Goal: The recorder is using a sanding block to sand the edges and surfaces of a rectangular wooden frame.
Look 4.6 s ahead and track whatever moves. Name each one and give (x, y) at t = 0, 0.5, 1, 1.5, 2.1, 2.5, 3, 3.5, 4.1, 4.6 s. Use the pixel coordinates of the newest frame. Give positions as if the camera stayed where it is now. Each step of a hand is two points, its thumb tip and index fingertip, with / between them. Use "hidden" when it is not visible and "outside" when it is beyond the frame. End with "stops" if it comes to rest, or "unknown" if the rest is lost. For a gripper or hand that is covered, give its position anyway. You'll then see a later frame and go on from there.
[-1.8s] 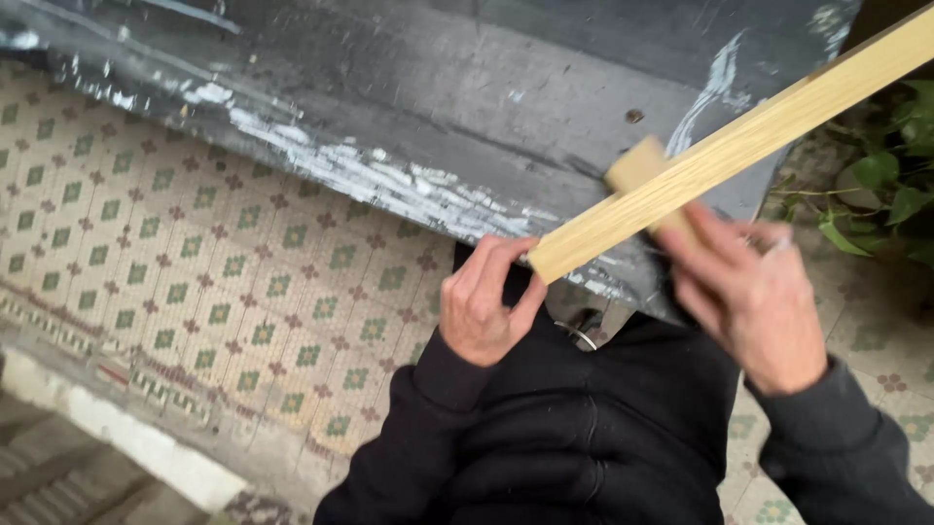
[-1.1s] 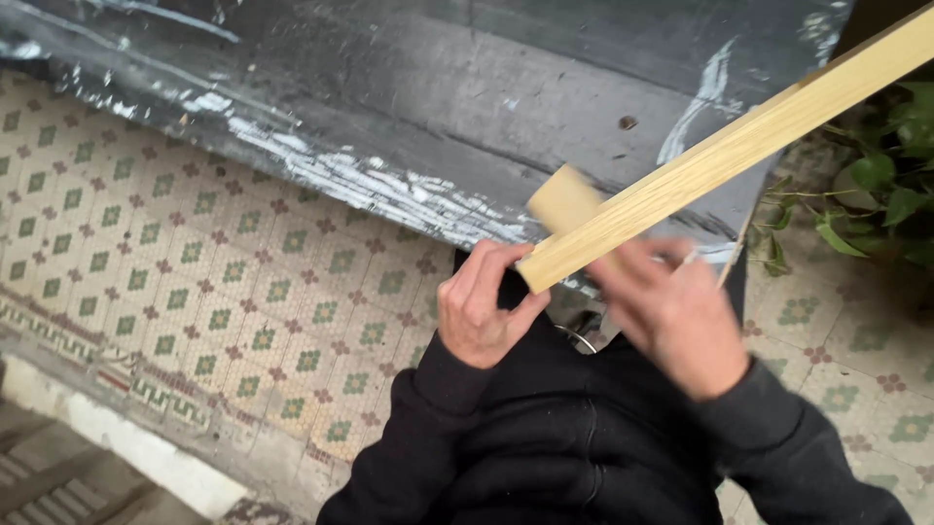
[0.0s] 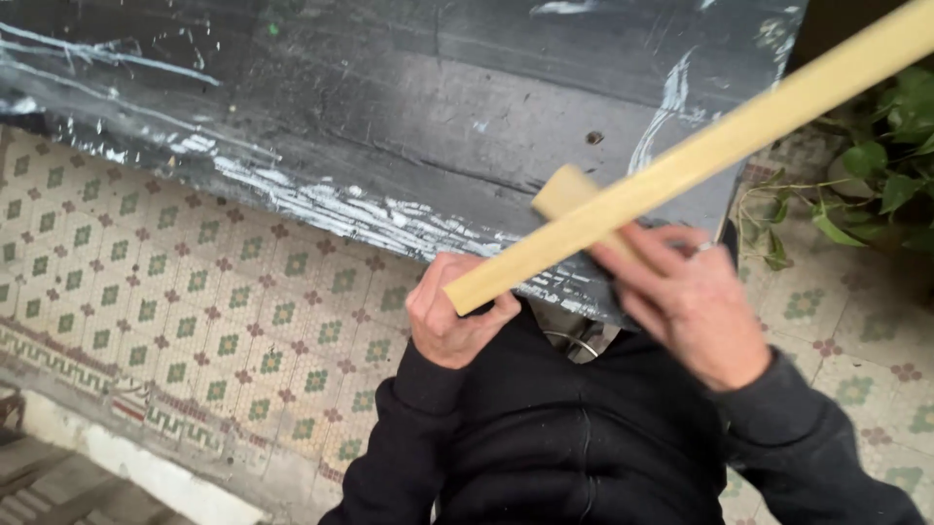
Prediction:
rectangular wooden frame: (698, 157) (682, 158) (685, 160) (683, 165) (676, 167) (682, 167) (688, 164) (695, 153) (689, 155) (667, 160)
wooden sanding block: (613, 245) (636, 220) (590, 245) (680, 198) (681, 200) (612, 225) (672, 211) (606, 254) (623, 247) (712, 193)
left hand: (501, 278)/(489, 267) (522, 263)/(513, 237) (515, 257)/(513, 241) (519, 258)/(502, 256) (517, 260)/(502, 256) (512, 264)/(503, 259) (517, 256)/(506, 256) (525, 257)/(510, 250) stops
right hand: (626, 288)/(598, 235) (640, 271)/(621, 218) (616, 291)/(589, 241) (659, 263)/(638, 216) (662, 270)/(641, 221) (619, 277)/(595, 228) (659, 272)/(633, 216) (631, 300)/(609, 248) (644, 294)/(624, 242) (697, 266)/(675, 209)

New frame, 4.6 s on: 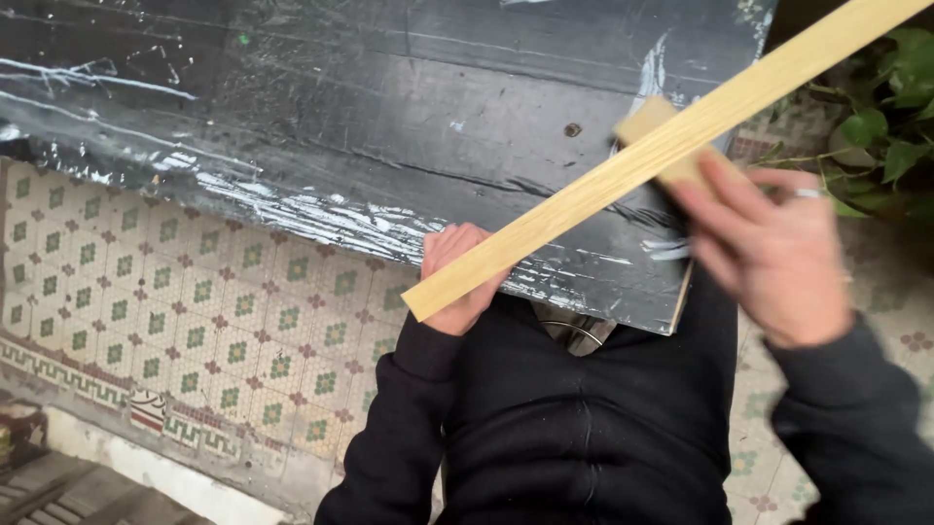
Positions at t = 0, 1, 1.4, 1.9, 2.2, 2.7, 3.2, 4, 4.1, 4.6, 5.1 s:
rectangular wooden frame: (649, 152) (659, 155) (663, 149) (660, 152) (650, 151) (643, 155) (644, 148) (568, 95) (541, 88) stops
wooden sanding block: (698, 182) (683, 190) (686, 212) (683, 190) (684, 197) (704, 173) (742, 152) (754, 169) (687, 174) (739, 150) (699, 179)
left hand: (512, 257)/(495, 252) (507, 261)/(498, 253) (512, 257)/(497, 251) (508, 261)/(500, 250) (508, 254)/(497, 248) (512, 261)/(500, 256) (512, 260)/(493, 254) (504, 265)/(475, 238) (500, 261)/(466, 229) (497, 262)/(461, 226) (450, 261)/(436, 230)
right hand: (687, 258)/(661, 201) (678, 248)/(661, 194) (704, 258)/(682, 201) (696, 227)/(681, 175) (702, 234)/(691, 180) (703, 217)/(694, 171) (718, 211)/(701, 163) (719, 210)/(706, 159) (698, 221)/(689, 165) (714, 195)/(710, 144) (703, 215)/(691, 171)

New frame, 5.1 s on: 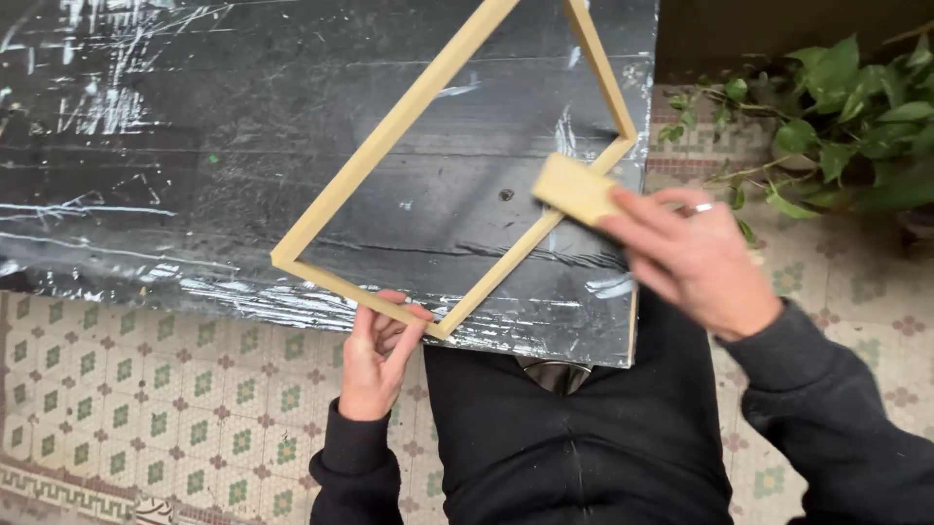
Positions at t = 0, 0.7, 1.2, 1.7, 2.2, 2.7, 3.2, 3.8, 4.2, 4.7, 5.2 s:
rectangular wooden frame: (470, 160) (475, 163) (468, 164) (471, 161) (472, 181) (473, 185) (460, 189) (460, 191) (461, 194) (451, 189) (451, 194)
wooden sanding block: (625, 219) (644, 184) (646, 208) (558, 266) (582, 238) (530, 332) (496, 331) (490, 359) (507, 334) (503, 348) (484, 345)
right hand: (637, 249)/(615, 213) (629, 235)/(604, 195) (641, 249)/(620, 208) (589, 300)/(552, 259) (583, 295)/(546, 257) (541, 342)/(530, 301) (511, 361)/(477, 329) (498, 383)/(469, 347) (503, 372)/(475, 336) (514, 381)/(482, 344) (503, 380)/(473, 342)

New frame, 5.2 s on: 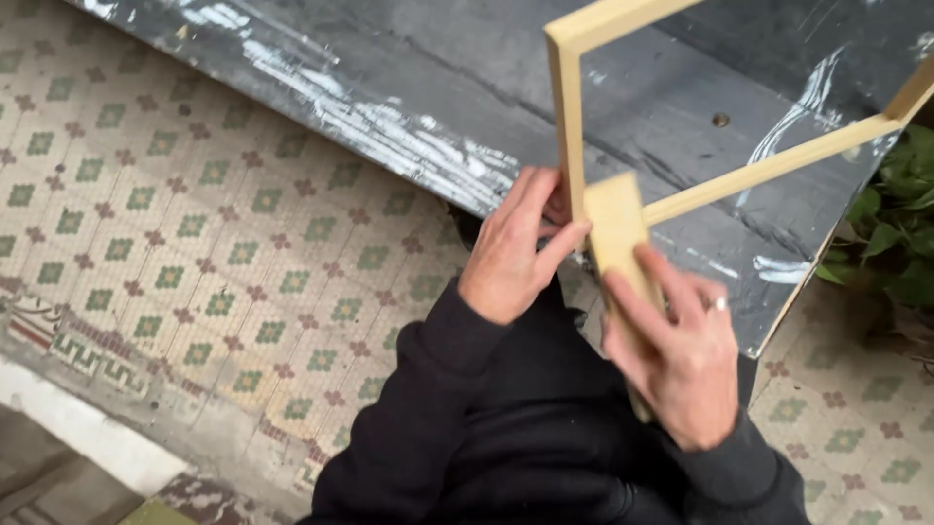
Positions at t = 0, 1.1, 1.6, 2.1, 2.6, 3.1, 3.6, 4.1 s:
rectangular wooden frame: (737, 80) (734, 64) (751, 72) (691, 111) (655, 99) outside outside (932, 135)
wooden sanding block: (630, 280) (664, 276) (712, 251) (911, 386) outside (857, 278) (754, 267) (732, 263)
left hand: (589, 223)/(572, 182) (584, 218)/(572, 175) (583, 218)/(576, 169) (551, 245)/(535, 185) (554, 254)/(534, 188) unknown
right hand: (627, 324)/(629, 271) (630, 316)/(640, 261) (703, 309)/(709, 251) (908, 420)/(916, 379) outside (841, 337)/(870, 287) (727, 291)/(736, 239) (707, 307)/(716, 253)

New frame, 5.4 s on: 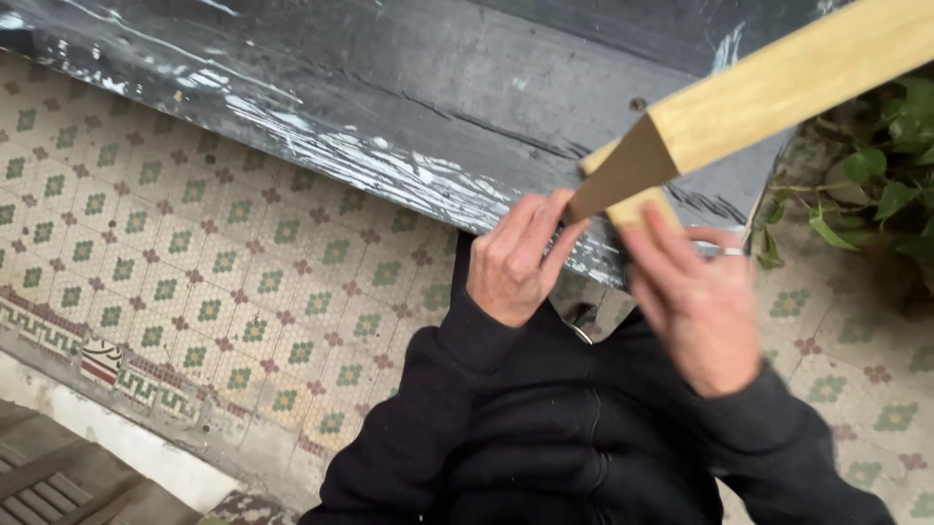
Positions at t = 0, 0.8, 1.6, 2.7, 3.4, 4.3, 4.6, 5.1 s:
rectangular wooden frame: (752, 102) (758, 97) (762, 89) (785, 98) (737, 115) (740, 126) (732, 141) (716, 125)
wooden sanding block: (645, 226) (646, 233) (662, 235) (749, 213) (676, 227) (700, 221) (700, 225) (742, 188)
left hand: (576, 228)/(567, 196) (574, 229)/(565, 196) (574, 227)/(561, 194) (568, 233)/(564, 205) (574, 225)/(577, 207) (552, 241)/(555, 221) stops
right hand: (640, 276)/(628, 223) (634, 286)/(624, 231) (649, 276)/(638, 227) (726, 249)/(726, 191) (660, 276)/(649, 217) (676, 265)/(671, 213) (680, 274)/(669, 217) (716, 234)/(712, 171)

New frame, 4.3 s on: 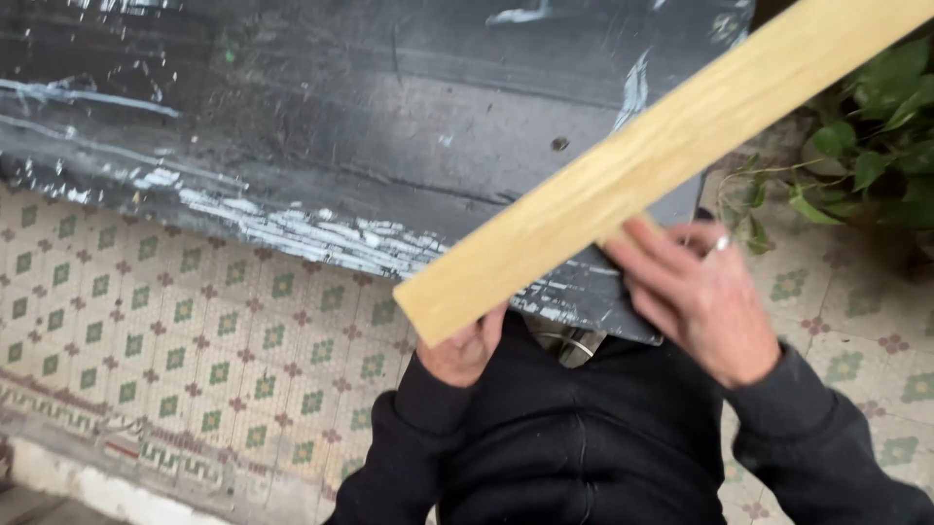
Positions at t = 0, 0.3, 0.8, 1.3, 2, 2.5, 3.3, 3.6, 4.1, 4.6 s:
rectangular wooden frame: (657, 153) (656, 166) (636, 154) (627, 150) (583, 150) (472, 65) (459, 63) (456, 65) (466, 66) (501, 80)
wooden sanding block: (642, 245) (641, 250) (672, 211) (695, 209) (648, 236) (662, 222) (643, 226) (658, 222) (632, 200) (665, 195)
left hand: (502, 284)/(498, 267) (507, 288)/(500, 269) (508, 286)/(503, 268) (508, 276)/(499, 252) (509, 267)/(502, 246) (488, 239)/(484, 222) (483, 235)/(477, 217) (477, 234)/(471, 217) (486, 239)/(481, 219) (485, 238)/(475, 223)
right hand: (628, 290)/(611, 242) (632, 299)/(609, 246) (658, 257)/(639, 199) (686, 245)/(676, 199) (662, 279)/(646, 232) (665, 280)/(646, 226) (644, 279)/(622, 228) (653, 278)/(633, 228) (644, 261)/(615, 207) (667, 241)/(654, 195)

